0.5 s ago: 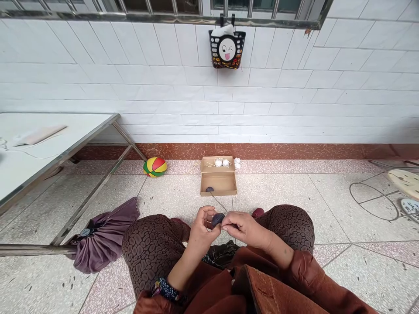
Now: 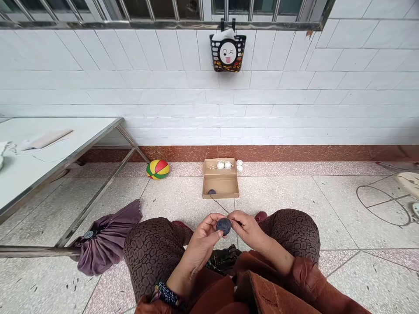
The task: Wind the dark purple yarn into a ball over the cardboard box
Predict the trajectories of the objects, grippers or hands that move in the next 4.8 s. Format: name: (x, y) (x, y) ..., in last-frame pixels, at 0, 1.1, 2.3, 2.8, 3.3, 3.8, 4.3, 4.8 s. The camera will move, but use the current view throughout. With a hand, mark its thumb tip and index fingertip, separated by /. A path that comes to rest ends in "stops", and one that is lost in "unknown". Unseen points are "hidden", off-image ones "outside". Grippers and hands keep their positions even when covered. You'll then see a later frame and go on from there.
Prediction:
dark purple yarn ball: (223, 226) (220, 225) (219, 226) (213, 222) (213, 219) (219, 225) (223, 229) (216, 222)
left hand: (225, 232)/(224, 220) (224, 233)/(217, 223) (224, 235)/(216, 215) (217, 229)/(206, 213) (215, 226)/(206, 210) (221, 232)/(214, 212) (223, 238)/(218, 213) (219, 229)/(216, 217)
right hand: (229, 221)/(227, 227) (224, 236)/(223, 241) (222, 230)/(220, 233) (220, 236)/(220, 242) (220, 226)/(221, 232) (223, 215)/(223, 221) (220, 222)/(221, 226) (224, 228)/(224, 232)

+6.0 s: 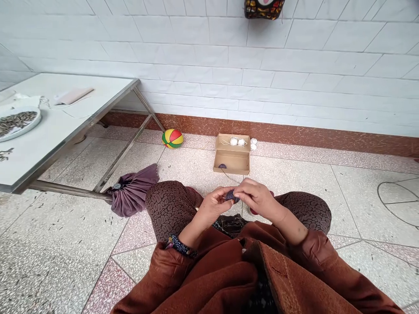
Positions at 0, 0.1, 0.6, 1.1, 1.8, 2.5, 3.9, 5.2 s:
left hand: (236, 203)/(237, 191) (237, 205)/(238, 190) (231, 196)/(230, 185) (235, 205)/(233, 188) (238, 210)/(236, 189) (230, 197)/(228, 187) (232, 203)/(233, 188) (235, 201)/(232, 190)
right hand: (235, 195)/(234, 198) (237, 188)/(235, 192) (235, 199)/(235, 204) (236, 186)/(235, 190) (234, 197)/(235, 198) (234, 208)/(231, 210) (238, 194)/(237, 200) (237, 203)/(235, 205)

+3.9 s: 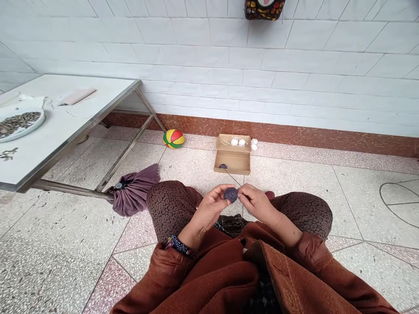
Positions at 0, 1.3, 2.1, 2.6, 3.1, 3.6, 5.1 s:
dark purple yarn ball: (230, 194) (229, 194) (229, 193) (230, 199) (229, 200) (199, 178) (220, 188)
left hand: (232, 202)/(234, 188) (236, 200)/(233, 189) (233, 201)/(233, 187) (235, 207)/(233, 196) (229, 210)/(233, 192) (203, 183)/(200, 172) (225, 195)/(217, 185)
right hand: (239, 193)/(238, 199) (238, 202)/(236, 204) (240, 201)/(240, 205) (233, 198)/(233, 202) (247, 179)/(244, 180) (244, 200)/(236, 202) (227, 200)/(222, 201)

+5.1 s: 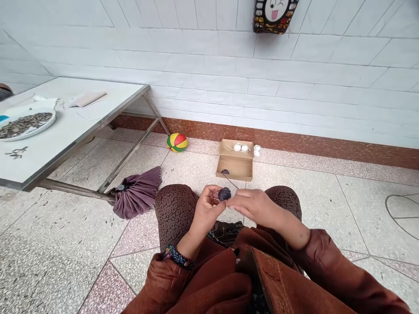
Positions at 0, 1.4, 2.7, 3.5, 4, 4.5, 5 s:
dark purple yarn ball: (225, 194) (229, 194) (227, 193) (224, 191) (224, 193) (227, 196) (240, 208)
left hand: (229, 202)/(222, 191) (230, 204)/(226, 193) (229, 202)/(229, 190) (231, 196)/(226, 187) (232, 201)/(226, 181) (233, 198)/(231, 188) (243, 210)/(239, 189)
right hand: (231, 207)/(226, 208) (234, 202)/(230, 205) (234, 201)/(229, 203) (234, 196)/(234, 200) (233, 200)/(230, 205) (235, 202)/(235, 206) (232, 196)/(234, 198)

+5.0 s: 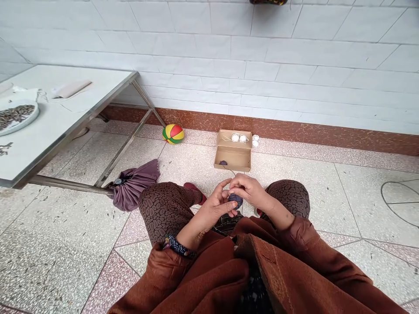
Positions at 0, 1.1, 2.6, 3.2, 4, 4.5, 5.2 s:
dark purple yarn ball: (235, 201) (227, 197) (220, 191) (223, 194) (227, 199) (230, 205) (228, 203)
left hand: (238, 203)/(235, 182) (233, 205)/(234, 194) (224, 196)/(219, 183) (221, 197)/(220, 184) (228, 207)/(222, 187) (231, 212)/(226, 189) (229, 211)/(223, 188)
right hand: (228, 189)/(230, 191) (231, 197)/(229, 199) (228, 206)/(229, 210) (228, 187)/(226, 192) (230, 189)/(228, 194) (230, 194)/(227, 197) (226, 195)/(225, 197)

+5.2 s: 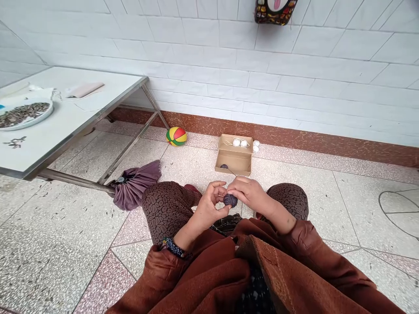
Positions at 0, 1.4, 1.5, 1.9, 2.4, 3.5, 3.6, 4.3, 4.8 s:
dark purple yarn ball: (230, 200) (223, 145) (225, 144) (221, 124) (234, 138) (235, 138) (233, 137) (236, 142) (232, 138)
left hand: (231, 207)/(226, 186) (227, 149)/(216, 136) (230, 149)/(220, 135) (221, 126)/(216, 116) (236, 140)/(231, 130) (235, 141)/(234, 131) (233, 139)/(232, 130) (237, 144)/(235, 136) (233, 140)/(232, 135)
right hand: (229, 192)/(228, 195) (224, 164)/(224, 167) (227, 147)/(225, 150) (225, 134)/(226, 139) (238, 127)/(236, 133) (237, 137)/(236, 141) (235, 140)/(235, 144) (239, 135)/(237, 139) (234, 144)/(230, 145)

